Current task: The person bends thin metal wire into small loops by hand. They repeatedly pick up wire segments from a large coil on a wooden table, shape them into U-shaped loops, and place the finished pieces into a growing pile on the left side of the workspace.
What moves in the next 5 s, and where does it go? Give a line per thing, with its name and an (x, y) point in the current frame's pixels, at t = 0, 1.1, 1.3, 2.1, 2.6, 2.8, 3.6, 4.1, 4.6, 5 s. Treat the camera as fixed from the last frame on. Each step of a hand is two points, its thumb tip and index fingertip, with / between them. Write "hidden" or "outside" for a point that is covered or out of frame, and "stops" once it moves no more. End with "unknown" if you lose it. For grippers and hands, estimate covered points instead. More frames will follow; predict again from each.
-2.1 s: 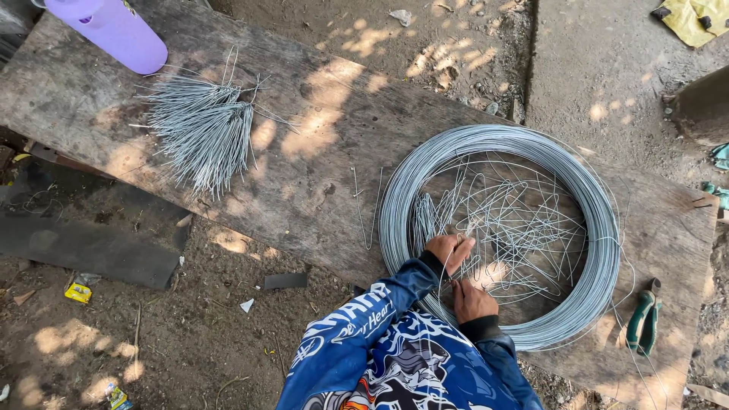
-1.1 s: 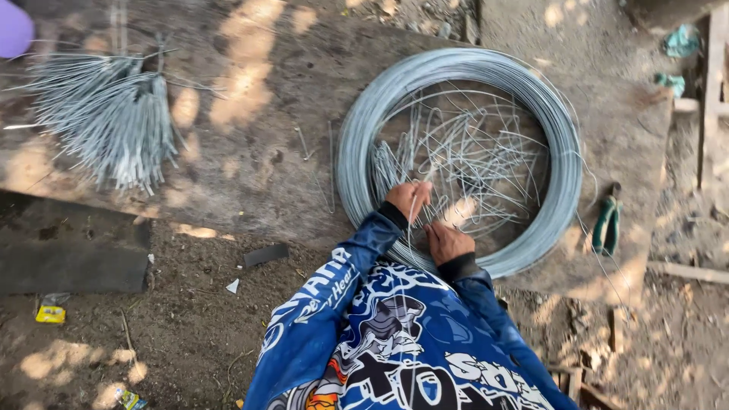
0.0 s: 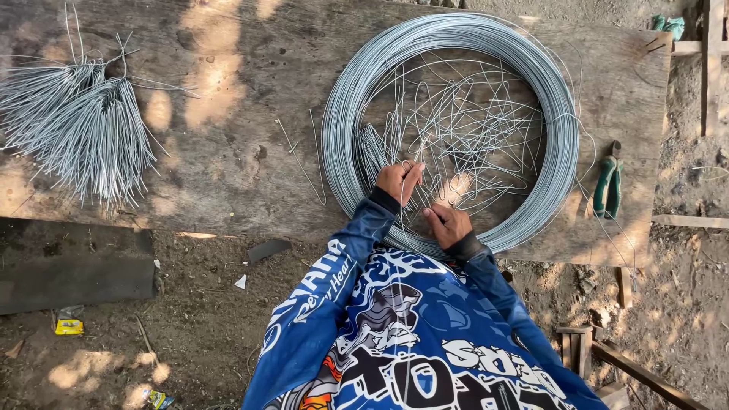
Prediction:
thin bent wire piece: (408, 194) (408, 201) (405, 195) (400, 192) (358, 167) hidden hidden hidden hidden hidden
thin bent wire piece: hidden hidden hidden hidden hidden hidden (427, 210) (448, 208) (451, 201) (428, 195)
left hand: (421, 166)/(419, 183) (410, 163)/(415, 186) (401, 152)/(416, 180) (394, 151)/(404, 181) (345, 138)/(355, 140) (358, 142)/(368, 144) (442, 180)/(454, 211) (448, 180)/(458, 213) (446, 182)/(455, 173) (432, 165)/(432, 182)
right hand: (426, 211)/(434, 225) (421, 218)/(427, 242) (416, 214)/(421, 237) (408, 211)/(411, 235) (417, 205)/(417, 224) (401, 208)/(404, 193) (436, 235)/(444, 208) (429, 227)/(443, 220) (452, 214)/(462, 217) (422, 217)/(428, 213)

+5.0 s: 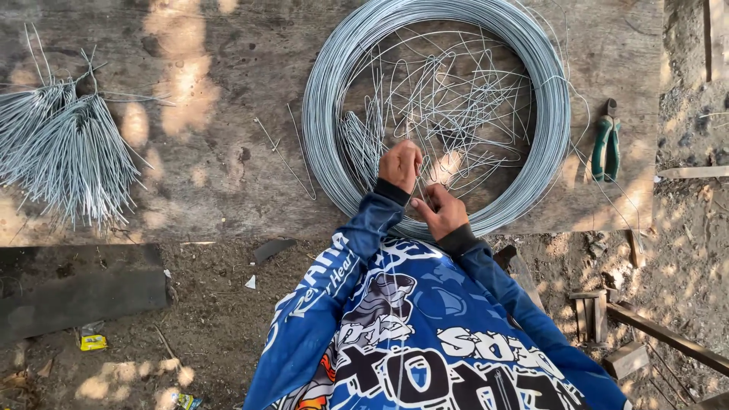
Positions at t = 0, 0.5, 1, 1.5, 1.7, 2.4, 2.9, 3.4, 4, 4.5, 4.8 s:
thin bent wire piece: (418, 178) (400, 175) (395, 176) (394, 176) (392, 177) (392, 177) (399, 171) (399, 166) (396, 150) hidden hidden
left hand: (418, 147)/(421, 164) (377, 136)/(397, 154) (378, 133)/(396, 152) (376, 135)/(391, 158) (374, 134)/(389, 158) (375, 136)/(390, 161) (376, 121)/(396, 148) (374, 118)/(398, 142) (403, 118)/(401, 140) (377, 120)/(376, 104) (410, 154)/(415, 146)
right hand: (413, 201)/(421, 196) (414, 197)/(412, 206) (406, 203)/(409, 211) (403, 206)/(406, 215) (404, 206)/(407, 216) (406, 207)/(405, 218) (414, 203)/(413, 228) (412, 200)/(410, 222) (444, 197)/(439, 208) (456, 183)/(463, 167) (449, 184)/(458, 174)

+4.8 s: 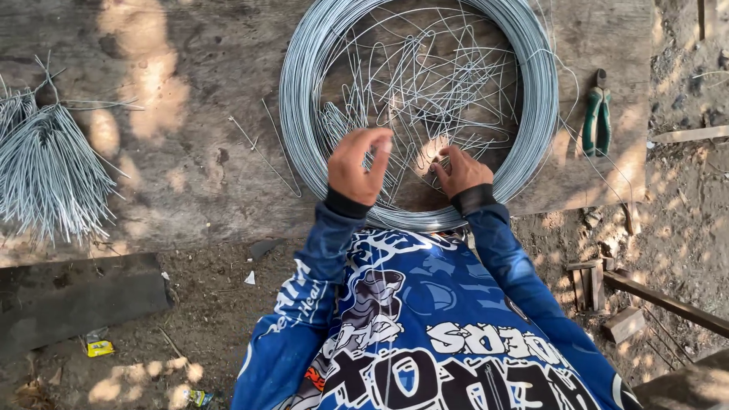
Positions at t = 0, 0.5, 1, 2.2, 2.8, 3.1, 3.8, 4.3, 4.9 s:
thin bent wire piece: (440, 163) (433, 177) (434, 172) (416, 174) (418, 178) (417, 179) (413, 180) (415, 186) (408, 189)
left hand: (386, 143)/(391, 134) (437, 192)/(426, 188) (408, 166)/(402, 174) (403, 144)/(415, 167) (413, 141)/(425, 171) (414, 152)/(423, 180) (407, 147)/(429, 177) (413, 153)/(429, 181) (399, 147)/(413, 176)
right hand: (434, 166)/(443, 155) (433, 174)/(435, 175) (467, 162)/(465, 153) (420, 186)/(410, 215) (429, 180)/(406, 199) (419, 186)/(414, 215) (427, 186)/(393, 210) (426, 185)/(429, 219) (421, 189)/(421, 227)

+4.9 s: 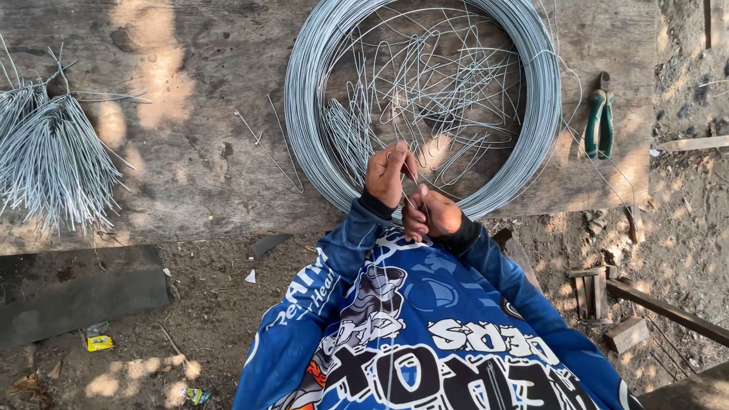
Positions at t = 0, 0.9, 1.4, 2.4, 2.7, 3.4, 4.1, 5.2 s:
thin bent wire piece: (410, 186) (403, 187) (393, 179) (394, 178) (396, 179) (401, 183) (394, 174) (398, 173)
left hand: (402, 142)/(416, 172) (392, 143)/(406, 174) (371, 134)/(390, 162) (372, 135)/(395, 162) (374, 136)/(396, 166) (392, 143)/(402, 173) (369, 135)/(392, 162) (383, 129)/(398, 161)
right hand: (423, 185)/(423, 224) (411, 192)/(404, 222) (408, 198)/(403, 217) (405, 197)/(413, 223) (406, 199)/(414, 225) (412, 202)/(419, 227) (402, 193)/(409, 220) (404, 196)/(412, 222)

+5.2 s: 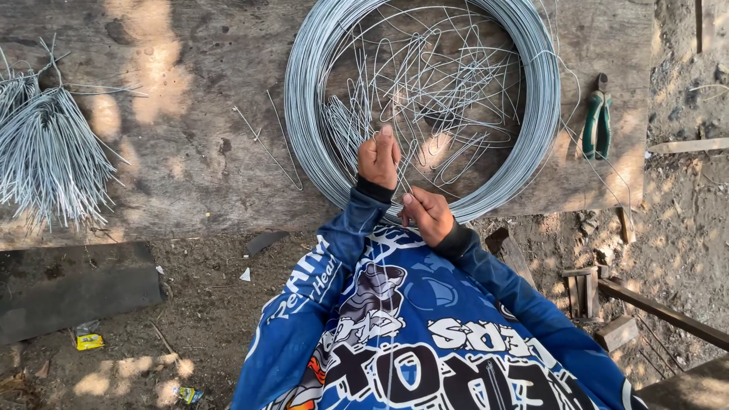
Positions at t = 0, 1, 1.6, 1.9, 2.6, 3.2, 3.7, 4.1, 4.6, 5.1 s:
thin bent wire piece: (400, 173) (402, 179) (408, 172) (409, 171) (417, 176) (422, 172) (412, 188) (419, 188) (415, 177) (407, 178)
left hand: (386, 128)/(399, 161) (389, 138)/(401, 166) (396, 146)/(403, 148) (403, 151)/(406, 148) (417, 165)/(418, 167) (415, 158)/(419, 160) (413, 153)/(432, 168) (422, 157)/(439, 179) (410, 151)/(419, 151) (399, 142)/(407, 156)
right hand: (405, 196)/(413, 222) (408, 197)/(414, 222) (412, 191)/(402, 196) (428, 185)/(415, 185) (426, 176)/(426, 196) (433, 174)/(425, 184) (430, 188)/(399, 198) (427, 205)/(417, 213) (428, 185)/(414, 184) (409, 194)/(402, 183)

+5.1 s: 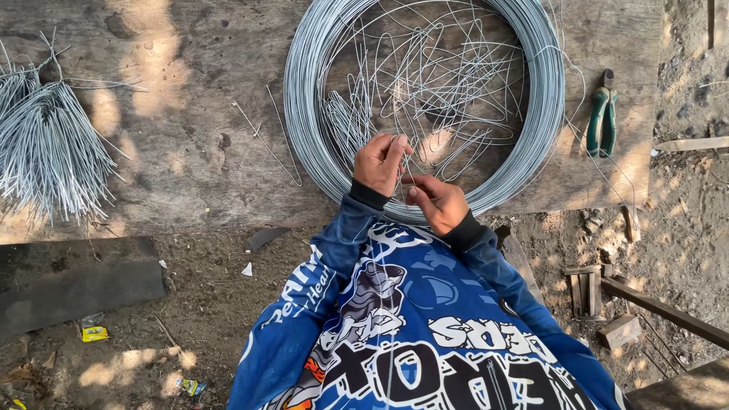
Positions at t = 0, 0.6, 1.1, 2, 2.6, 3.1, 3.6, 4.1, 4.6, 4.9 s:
thin bent wire piece: (408, 173) (406, 170) (411, 182) (419, 203) (422, 200) (365, 140) hidden hidden hidden hidden
thin bent wire piece: hidden hidden hidden hidden hidden hidden (447, 179) (464, 173) (436, 164) (426, 167)
left hand: (400, 137)/(408, 152) (390, 134)/(404, 146) (411, 138)/(421, 156) (440, 173)/(435, 197) (439, 165)/(439, 190) (358, 108)/(367, 115) (354, 104)/(348, 94) (350, 115)/(356, 105) (432, 162)/(432, 177) (418, 152)/(422, 164)
right hand: (411, 189)/(403, 178) (405, 199)/(406, 191) (395, 214)/(393, 216) (386, 228)/(392, 211) (385, 220)/(402, 221) (452, 180)/(458, 172) (449, 188)/(458, 181) (466, 169)/(470, 165) (439, 166)/(436, 153) (429, 181)/(433, 160)

